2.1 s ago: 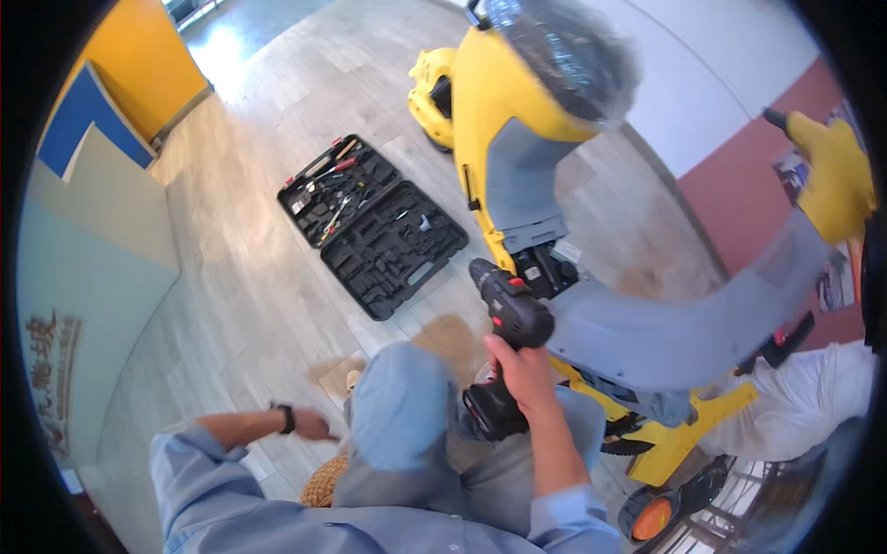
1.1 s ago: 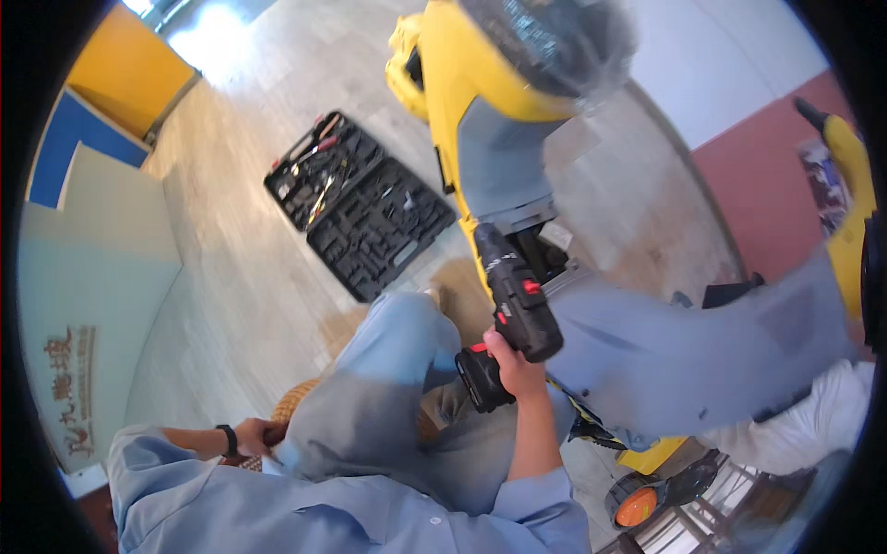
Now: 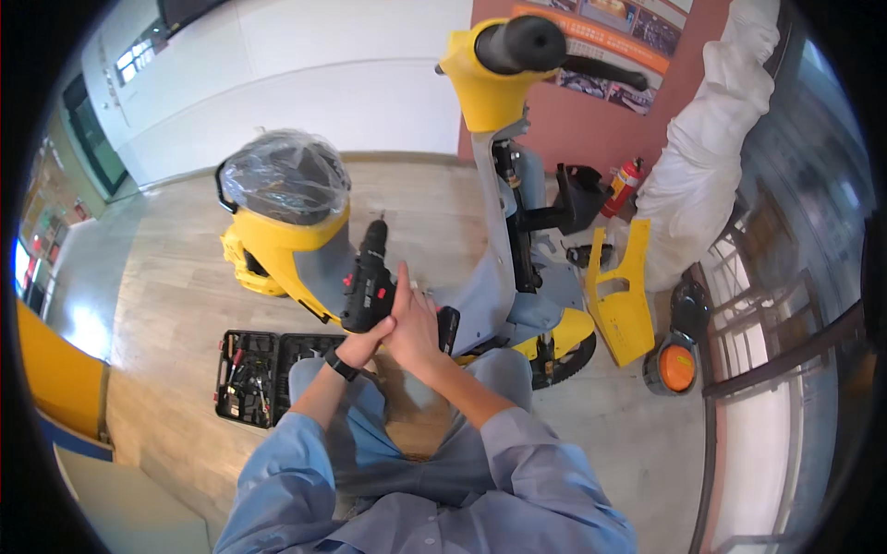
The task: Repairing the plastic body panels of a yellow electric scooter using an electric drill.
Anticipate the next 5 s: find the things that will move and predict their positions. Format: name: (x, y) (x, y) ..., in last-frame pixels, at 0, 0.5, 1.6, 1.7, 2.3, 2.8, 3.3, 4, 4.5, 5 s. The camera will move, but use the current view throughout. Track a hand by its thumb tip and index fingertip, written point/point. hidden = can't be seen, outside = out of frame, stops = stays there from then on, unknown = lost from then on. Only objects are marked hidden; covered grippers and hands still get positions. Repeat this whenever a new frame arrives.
black cordless drill: (371, 288) (392, 284) (390, 306) (387, 310) (396, 313) (386, 328) (381, 332) (396, 322) (420, 321) (473, 311)
left hand: (393, 322)/(392, 291) (400, 309)/(417, 275) (392, 324)/(405, 327) (387, 327)/(402, 328) (390, 322)/(408, 327) (374, 339)/(392, 343) (368, 348)/(387, 348) (398, 344)/(413, 330) (444, 344)/(444, 320) (480, 336)/(465, 317)
right hand: (381, 317)/(408, 265) (572, 244)/(568, 242) (568, 269)/(551, 250) (571, 266)/(564, 257) (492, 343)/(492, 336) (485, 344)/(483, 338) (474, 345)/(476, 338) (471, 346)/(484, 340) (479, 348)/(490, 342) (488, 353)/(496, 344)

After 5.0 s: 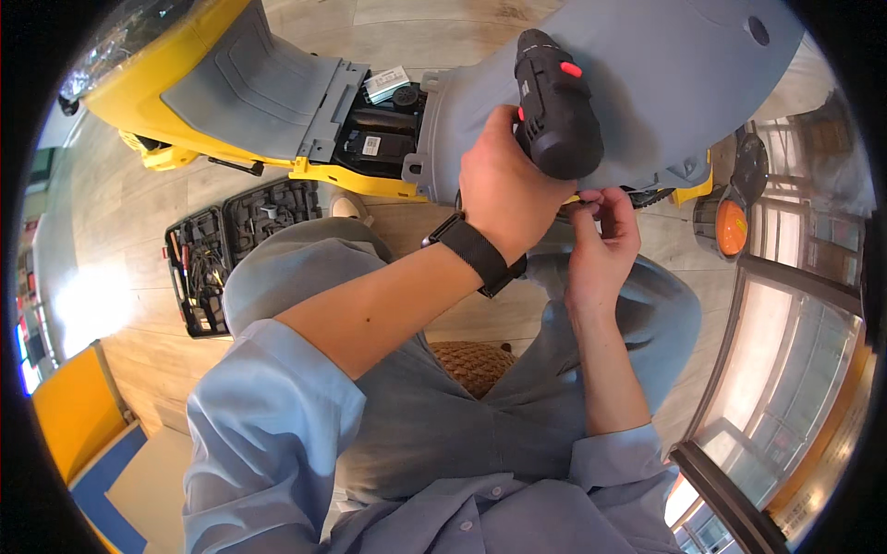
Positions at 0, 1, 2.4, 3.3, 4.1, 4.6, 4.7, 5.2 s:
black cordless drill: (554, 122) (547, 116) (475, 158) (217, 334) (216, 300) (111, 417) (107, 425) (259, 159)
left hand: (569, 176)/(533, 132) (562, 164)/(519, 124) (537, 186)/(516, 157) (229, 316)/(224, 319) (234, 275)/(236, 279) (117, 407)/(100, 367) (121, 421)/(98, 375) (285, 191)/(297, 159)
right hand: (575, 206)/(590, 190) (573, 210)/(585, 190) (543, 245)/(568, 210) (495, 269)/(490, 246) (339, 481)/(350, 482) (675, 275)/(675, 262) (642, 267)/(637, 255) (485, 219)/(480, 203)

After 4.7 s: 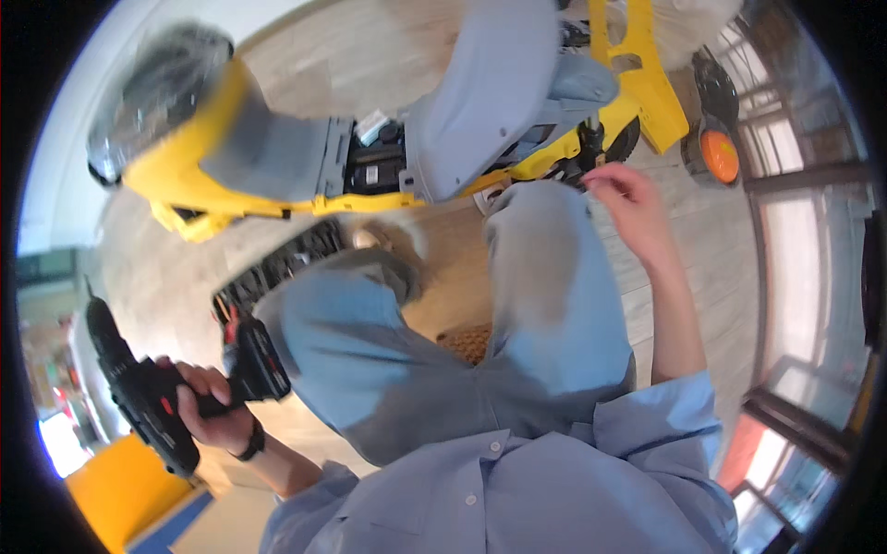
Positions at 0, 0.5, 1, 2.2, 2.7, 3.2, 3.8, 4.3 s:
black cordless drill: (166, 393) (285, 189) (332, 201) (384, 211) stops
left hand: (181, 388)/(164, 354) (307, 206)/(312, 186) (352, 213)/(355, 202) (387, 228)/(401, 226) stops
right hand: (594, 187)/(588, 181) (474, 209)/(469, 200) (501, 196)/(495, 184) (511, 183)/(509, 183) stops

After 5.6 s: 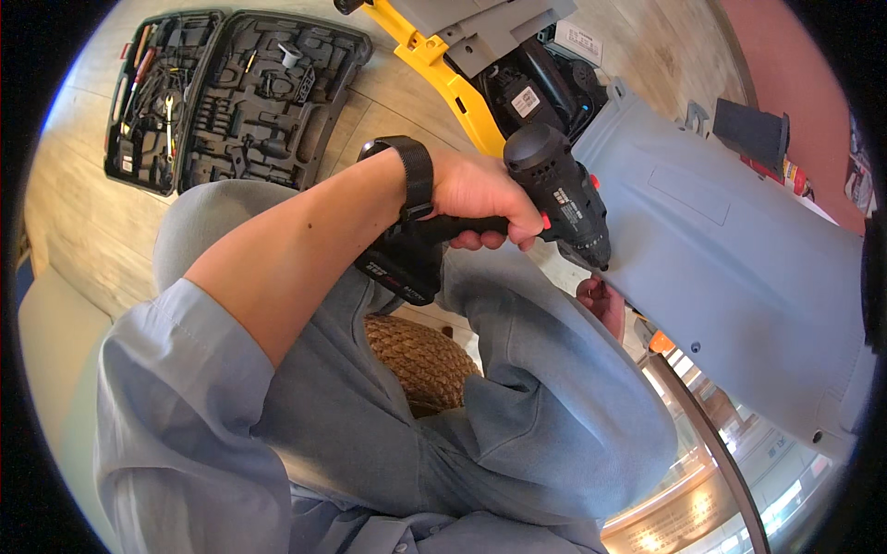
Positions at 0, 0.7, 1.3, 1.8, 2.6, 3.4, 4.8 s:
black cordless drill: (532, 208) (531, 206) (528, 205) (531, 205) (533, 204) (532, 203) (457, 168)
left hand: (520, 243)/(523, 247) (516, 241)/(516, 243) (519, 243)/(518, 247) (524, 241)/(520, 245) (522, 240)/(520, 242) (522, 240)/(520, 242) (440, 220)/(481, 227)

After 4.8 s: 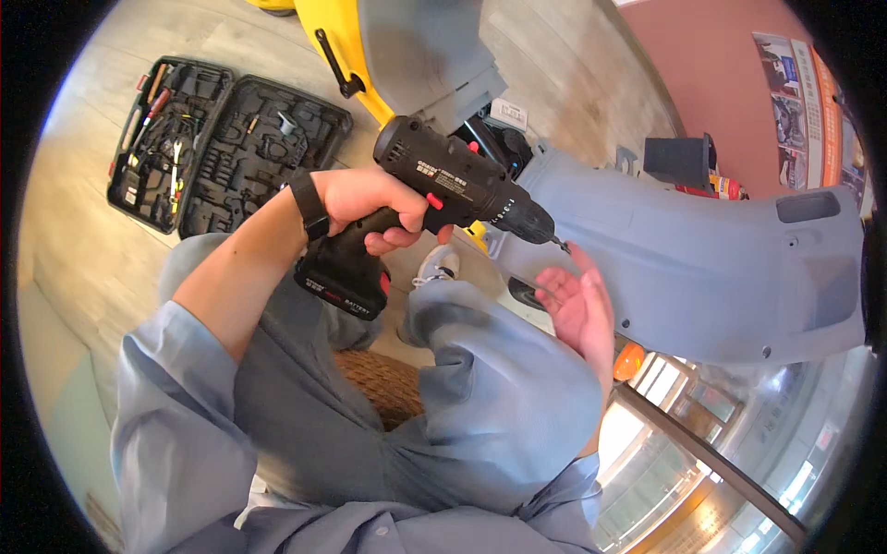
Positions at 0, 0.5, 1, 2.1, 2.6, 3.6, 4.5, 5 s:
black cordless drill: (423, 201) (423, 168) (419, 185) (354, 141) (358, 141) (450, 172) (627, 496) (610, 423)
left hand: (414, 232)/(440, 241) (418, 213)/(425, 206) (411, 192)/(411, 183) (367, 164)/(354, 140) (371, 168)/(359, 140) (443, 200)/(431, 162) (595, 500)/(656, 473) (575, 448)/(614, 417)
right hand: (583, 277)/(564, 249) (550, 268)/(551, 267) (360, 264)/(358, 248) (605, 355)/(612, 346) (527, 251)/(529, 225) (559, 278)/(556, 270) (519, 530)/(616, 457) (605, 435)/(606, 406)

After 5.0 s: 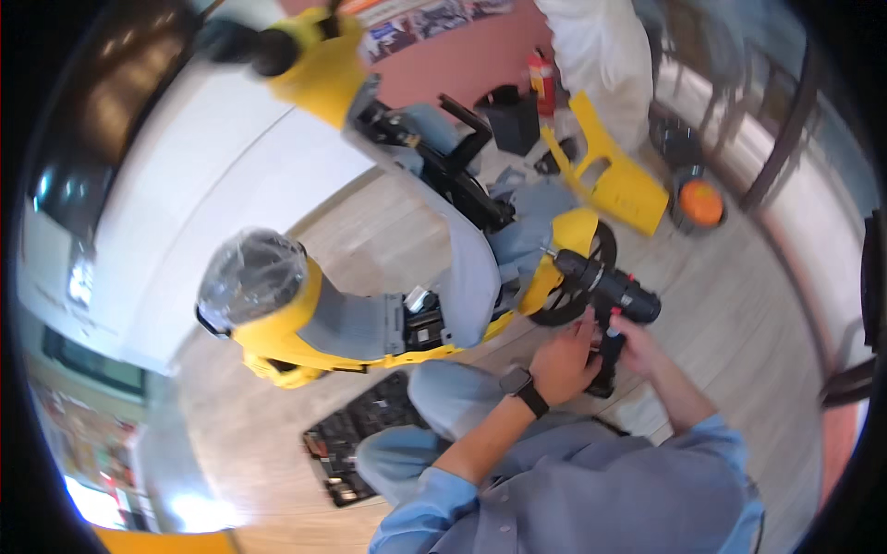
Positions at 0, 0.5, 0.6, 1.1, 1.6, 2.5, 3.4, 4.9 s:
black cordless drill: (610, 307) (598, 307) (596, 304) (586, 299) (586, 301) (588, 274) (589, 273) (614, 309)
left hand: (592, 358)/(582, 310) (501, 294)/(497, 270) (502, 289)/(494, 267) (511, 285)/(496, 268) unknown
right hand: (610, 319)/(594, 305) (590, 318)/(584, 316) (587, 317)/(582, 315) (581, 311)/(573, 307) (582, 313)/(573, 309) (592, 286)/(585, 285) (593, 286)/(586, 285) (610, 321)/(601, 319)

